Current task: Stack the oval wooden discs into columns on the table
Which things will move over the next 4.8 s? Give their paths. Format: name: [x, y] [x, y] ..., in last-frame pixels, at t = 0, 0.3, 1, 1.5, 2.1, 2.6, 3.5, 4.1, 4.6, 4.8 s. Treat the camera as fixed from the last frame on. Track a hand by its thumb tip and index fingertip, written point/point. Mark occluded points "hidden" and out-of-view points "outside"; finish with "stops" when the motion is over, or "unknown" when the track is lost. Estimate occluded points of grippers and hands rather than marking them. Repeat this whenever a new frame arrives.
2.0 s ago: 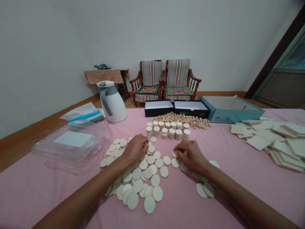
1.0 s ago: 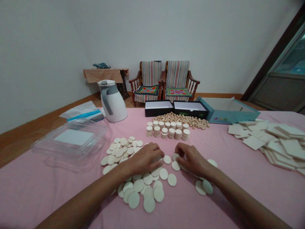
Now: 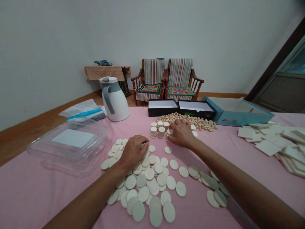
oval wooden disc: [168, 149] [168, 149] [167, 150] [173, 151] [173, 147] [170, 131] stops
oval wooden disc: [174, 164] [174, 164] [174, 164] [174, 164] [174, 164] [174, 164] [175, 163] [169, 155] [169, 156] [161, 149]
left hand: [148, 143]/[150, 144] [148, 144]/[150, 144] [152, 150]/[156, 149] [152, 151]/[154, 149] [153, 154]/[153, 152] [153, 154]/[153, 152] [154, 160]/[155, 152] [158, 152]/[160, 152] [170, 159]/[171, 157] [161, 152]/[164, 147]
right hand: [169, 135]/[171, 129] [169, 136]/[171, 130] [173, 153]/[165, 152] [176, 156]/[172, 151] [175, 150]/[175, 148] [171, 133]/[172, 130] [180, 167]/[172, 163] [181, 154]/[177, 152] [186, 155]/[182, 154] [186, 155]/[182, 155]

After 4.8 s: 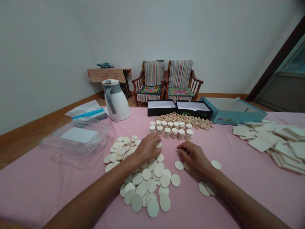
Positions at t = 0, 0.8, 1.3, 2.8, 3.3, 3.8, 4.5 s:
oval wooden disc: [159, 145] [150, 142] [150, 142] hidden hidden hidden hidden
oval wooden disc: hidden [143, 143] [142, 143] [151, 143] [152, 140] [152, 140] hidden
oval wooden disc: hidden [153, 154] [153, 154] [153, 154] [153, 154] [153, 154] [150, 141]
left hand: [158, 148]/[161, 143] [139, 145]/[143, 142] [141, 145]/[145, 143] [151, 148]/[154, 144] [149, 157]/[160, 158] [150, 155]/[156, 154] [151, 142]/[152, 138]

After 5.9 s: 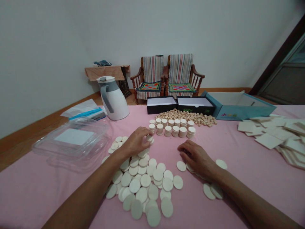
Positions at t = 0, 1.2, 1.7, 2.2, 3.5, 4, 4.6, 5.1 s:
oval wooden disc: [181, 166] [181, 166] [181, 166] [181, 164] [177, 155] [177, 155] hidden hidden
bunch of oval wooden discs: [150, 200] [150, 200] [150, 200] [150, 200] [150, 198] [148, 188] [178, 165] [181, 164]
left hand: [148, 141]/[154, 137] [149, 142]/[150, 135] [150, 141]/[150, 133] [161, 149]/[161, 149] [151, 148]/[154, 149] [131, 164]/[135, 161] [138, 162]/[139, 160] [134, 138]/[133, 132]
right hand: [183, 153]/[179, 152] [183, 153]/[179, 153] [183, 153]/[179, 152] [188, 167]/[182, 162] [161, 192]/[156, 178] [127, 223]/[129, 211] [171, 166]/[169, 164] [177, 160]/[175, 153]

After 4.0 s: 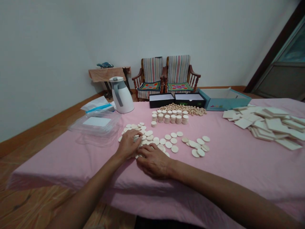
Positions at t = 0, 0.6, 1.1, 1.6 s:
bunch of oval wooden discs: [152, 155] [174, 141] stops
left hand: [140, 138]/[142, 137] [144, 138]/[145, 137] [140, 124]/[139, 121] [142, 128]/[143, 127]
right hand: [140, 168]/[141, 164] [169, 140]/[167, 139] [173, 136]/[171, 132] [173, 137]/[171, 133]

